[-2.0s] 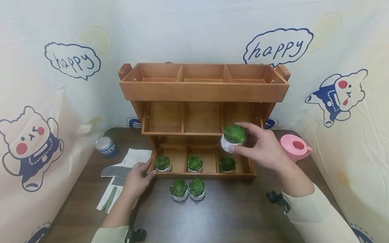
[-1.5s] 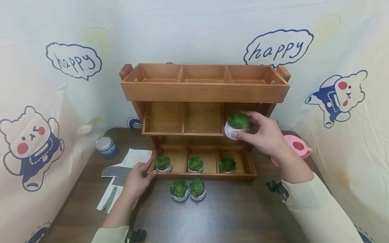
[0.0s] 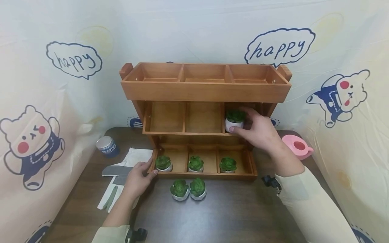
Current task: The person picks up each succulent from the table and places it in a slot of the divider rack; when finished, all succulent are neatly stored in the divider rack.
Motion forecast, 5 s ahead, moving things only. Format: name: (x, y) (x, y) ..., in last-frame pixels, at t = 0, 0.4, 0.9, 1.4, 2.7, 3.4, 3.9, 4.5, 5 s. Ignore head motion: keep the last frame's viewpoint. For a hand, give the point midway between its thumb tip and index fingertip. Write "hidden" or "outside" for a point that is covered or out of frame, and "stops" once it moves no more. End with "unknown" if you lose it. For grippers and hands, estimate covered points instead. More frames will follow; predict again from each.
right hand: (229, 119) (234, 121) (237, 126) (230, 138) (204, 169) (196, 181) (193, 186) stops

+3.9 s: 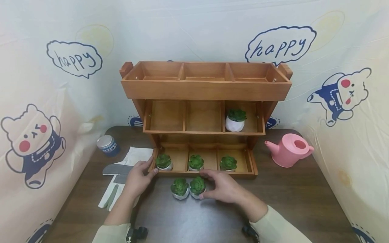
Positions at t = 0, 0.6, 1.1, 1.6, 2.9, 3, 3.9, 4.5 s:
green succulent in white pot: (198, 188) (198, 187) (199, 187) (201, 186) (199, 166) (199, 165) (200, 145) (196, 129)
right hand: (193, 185) (191, 187) (192, 187) (193, 185) (195, 164) (194, 162) (195, 143) (191, 127)

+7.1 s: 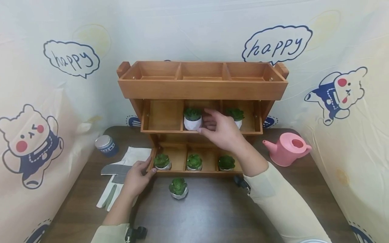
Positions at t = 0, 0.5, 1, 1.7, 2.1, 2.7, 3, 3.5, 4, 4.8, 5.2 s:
green succulent in white pot: (178, 188) (178, 188) (178, 188) (178, 188) (178, 188) (178, 188) (178, 188) (178, 188) (176, 190) (175, 186) (173, 181)
right hand: (195, 120) (198, 126) (196, 135) (189, 153) (184, 165) (179, 180) (177, 187) (173, 189) (169, 190) (167, 185) (165, 179)

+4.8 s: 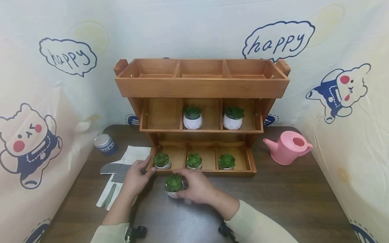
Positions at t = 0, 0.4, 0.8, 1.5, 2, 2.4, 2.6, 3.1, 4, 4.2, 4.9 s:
green succulent in white pot: (174, 186) (172, 181) (169, 172) (163, 157) (158, 145) (155, 134) (154, 130) (152, 121) (153, 116) stops
right hand: (167, 184) (165, 179) (162, 170) (157, 155) (151, 143) (148, 131) (148, 127) (145, 116) (147, 113) (148, 113) (154, 117)

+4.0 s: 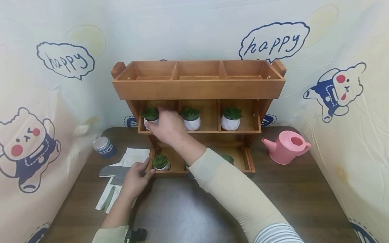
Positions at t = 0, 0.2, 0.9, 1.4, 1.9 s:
right hand: (145, 115) (146, 115) (152, 119) (157, 127) (168, 144)

